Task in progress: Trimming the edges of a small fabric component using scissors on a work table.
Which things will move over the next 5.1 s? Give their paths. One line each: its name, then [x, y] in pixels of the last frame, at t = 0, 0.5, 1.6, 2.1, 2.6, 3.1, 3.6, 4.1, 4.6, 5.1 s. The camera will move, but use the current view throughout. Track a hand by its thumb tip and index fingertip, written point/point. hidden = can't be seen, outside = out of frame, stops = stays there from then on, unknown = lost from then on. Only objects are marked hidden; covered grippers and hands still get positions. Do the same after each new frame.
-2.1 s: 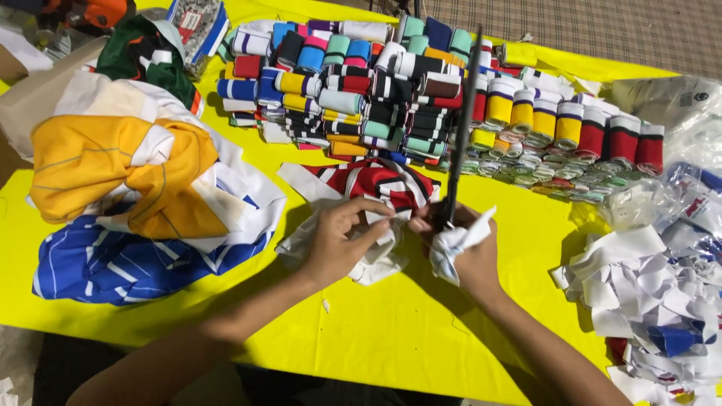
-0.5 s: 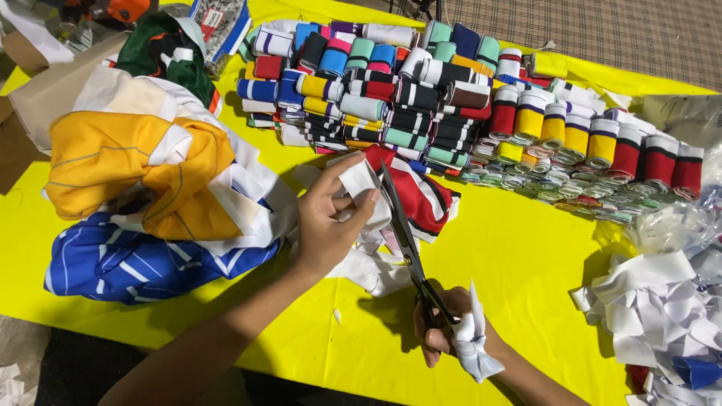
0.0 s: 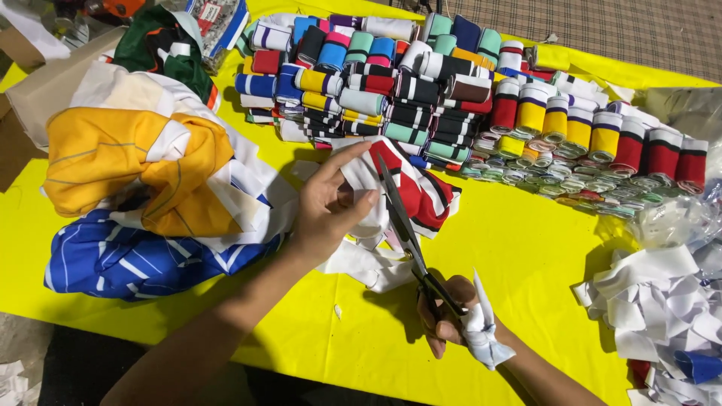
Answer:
large black scissors with cloth-wrapped handle: [412, 248] [410, 247] [410, 248] [410, 246] [409, 246] [410, 249] [410, 249] [410, 247] [411, 245] [411, 220]
red, black and white striped fabric piece: [395, 192] [394, 193] [392, 191] [392, 192] [392, 191] [393, 192] [394, 192] [393, 192] [395, 191] [409, 178]
left hand: [377, 199]/[369, 146] [383, 204]/[370, 146] [383, 207]/[369, 144] [384, 207]/[367, 143] [384, 211]/[365, 144] [388, 217]/[366, 144] [389, 215]/[365, 145] [391, 223]/[365, 145] [393, 223]/[367, 144] [402, 186]/[383, 109]
right hand: [460, 322]/[471, 307] [425, 329]/[434, 327] [420, 316]/[431, 327] [420, 314]/[431, 326] [419, 321]/[429, 330] [417, 328]/[429, 334] [415, 314]/[429, 327] [416, 315]/[427, 326] [409, 314]/[419, 324] [408, 283]/[412, 298]

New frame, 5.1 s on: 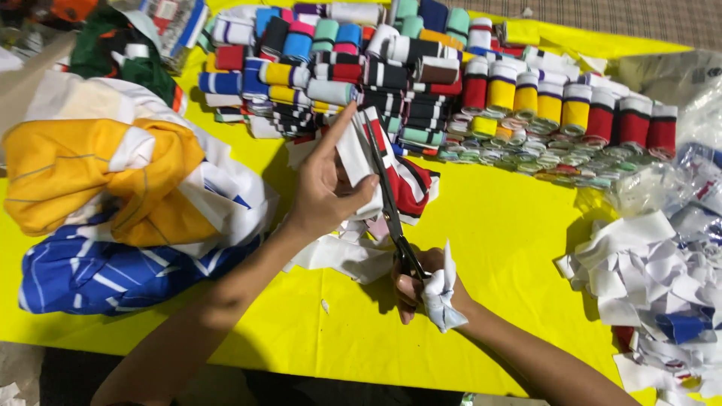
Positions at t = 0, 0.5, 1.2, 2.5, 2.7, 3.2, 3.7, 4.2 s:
red, black and white striped fabric piece: [381, 171] [391, 171] [393, 166] [387, 185] [371, 178] [375, 175] [375, 175] [368, 173]
left hand: [375, 180]/[348, 103] [388, 182]/[364, 102] [386, 180]/[362, 111] [368, 187]/[349, 120] [359, 177]/[334, 105] [362, 182]/[343, 112] [364, 189]/[343, 113] [363, 190]/[336, 109]
right hand: [391, 276]/[396, 290] [400, 281]/[402, 294] [409, 274]/[413, 285] [354, 285]/[364, 301] [395, 301]/[403, 312] [443, 315]/[449, 324] [448, 335]/[453, 342] [441, 342]/[445, 348]

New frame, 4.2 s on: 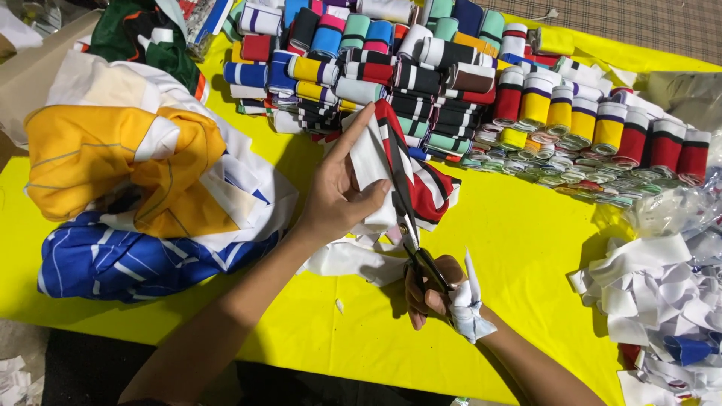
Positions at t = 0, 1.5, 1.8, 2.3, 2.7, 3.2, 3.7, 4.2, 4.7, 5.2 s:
right hand: [449, 340]/[451, 346] [409, 299]/[417, 310] [405, 296]/[416, 311] [405, 284]/[417, 302] [408, 292]/[420, 309] [408, 284]/[417, 301] [411, 282]/[427, 301] [419, 289]/[431, 301] [416, 286]/[432, 297] [409, 282]/[416, 298]

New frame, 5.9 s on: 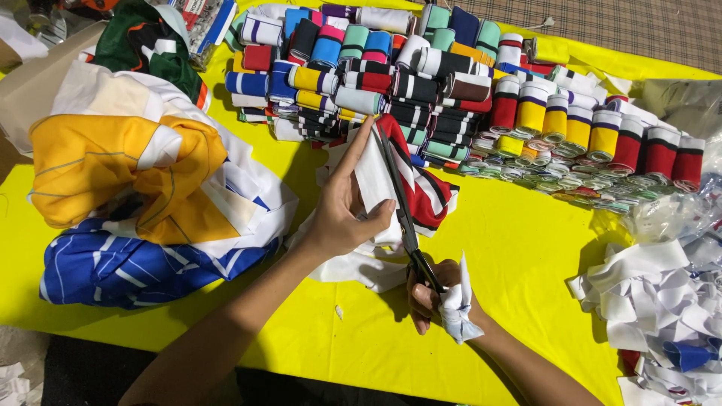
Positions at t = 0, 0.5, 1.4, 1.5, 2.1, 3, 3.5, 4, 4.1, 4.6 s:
large black scissors with cloth-wrapped handle: [407, 226] [406, 227] [454, 191] [450, 197] [440, 185] [449, 190] [444, 189] [436, 190] [435, 190] [445, 192]
red, black and white striped fabric piece: [397, 182] [383, 173] [382, 200] [384, 207] [386, 211] [385, 206] [387, 199] [386, 197] [385, 197] [388, 209]
left hand: [393, 204]/[368, 119] [363, 175]/[328, 102] [407, 220]/[424, 211] [408, 239]/[431, 220] [399, 268]/[399, 236] [375, 195]/[390, 181] [391, 207]/[387, 175] [366, 192]/[371, 194] [357, 179]/[365, 195] [378, 204]/[382, 209]
right hand: [413, 283]/[418, 302] [428, 303]/[439, 309] [494, 249]/[487, 250] [457, 283]/[455, 281] [436, 252]/[444, 259] [402, 250]/[426, 239] [406, 246]/[416, 252] [403, 243]/[406, 239] [401, 252]/[403, 238] [407, 238]/[412, 234]

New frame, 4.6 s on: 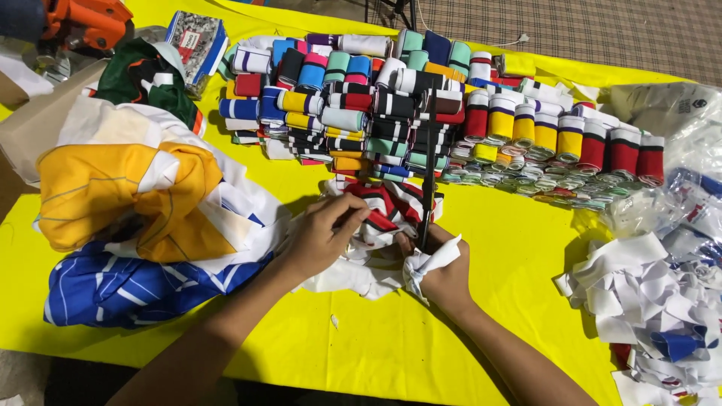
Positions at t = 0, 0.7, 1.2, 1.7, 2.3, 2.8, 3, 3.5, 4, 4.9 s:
large black scissors with cloth-wrapped handle: [428, 197] [430, 197] [441, 193] [439, 194] [422, 195] [410, 199] [410, 199] [425, 197] [427, 195] [440, 198]
left hand: [364, 212]/[369, 217] [376, 255]/[395, 230] [385, 247]/[390, 251] [373, 234]/[398, 221] [378, 237]/[381, 232] [389, 243]/[380, 239] [394, 244]/[385, 239] [379, 243]/[383, 233] [388, 240]/[390, 219] [366, 233]/[371, 226]
right hand: [394, 244]/[399, 239] [402, 256]/[405, 240] [410, 236]/[411, 246] [400, 254]/[407, 250] [396, 254]/[399, 243] [391, 267]/[390, 251] [394, 266]/[395, 250] [390, 256]/[398, 243] [392, 255]/[399, 240] [388, 244]/[400, 226]

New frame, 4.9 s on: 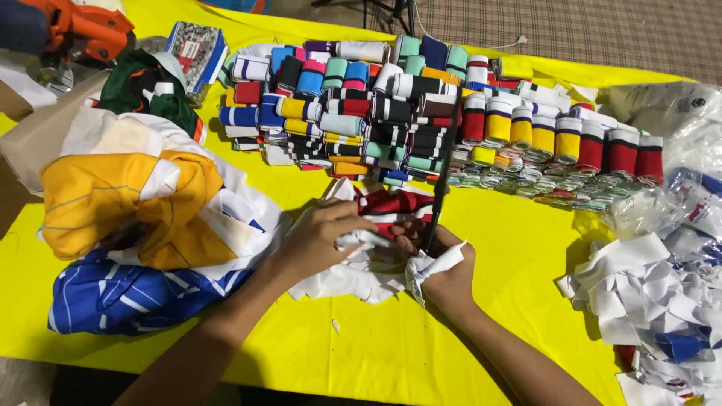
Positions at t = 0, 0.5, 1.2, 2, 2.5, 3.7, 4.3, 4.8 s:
large black scissors with cloth-wrapped handle: [439, 201] [433, 201] [431, 204] [433, 200] [432, 196] [466, 192] [442, 191] [441, 194]
red, black and white striped fabric piece: [375, 222] [372, 224] [371, 225] [366, 226] [367, 226] [359, 223] stops
left hand: [365, 237]/[370, 230] [353, 231]/[378, 221] [371, 231]/[358, 232] [376, 226]/[369, 233] [369, 220]/[371, 226] [377, 244]/[364, 185] [374, 237]/[348, 188] [392, 250]/[376, 194]
right hand: [387, 248]/[399, 230] [393, 259]/[405, 238] [388, 259]/[399, 238] [392, 264]/[399, 236] [393, 248]/[398, 238] [431, 243]/[427, 257] [416, 243]/[414, 236] [402, 253]/[410, 244]

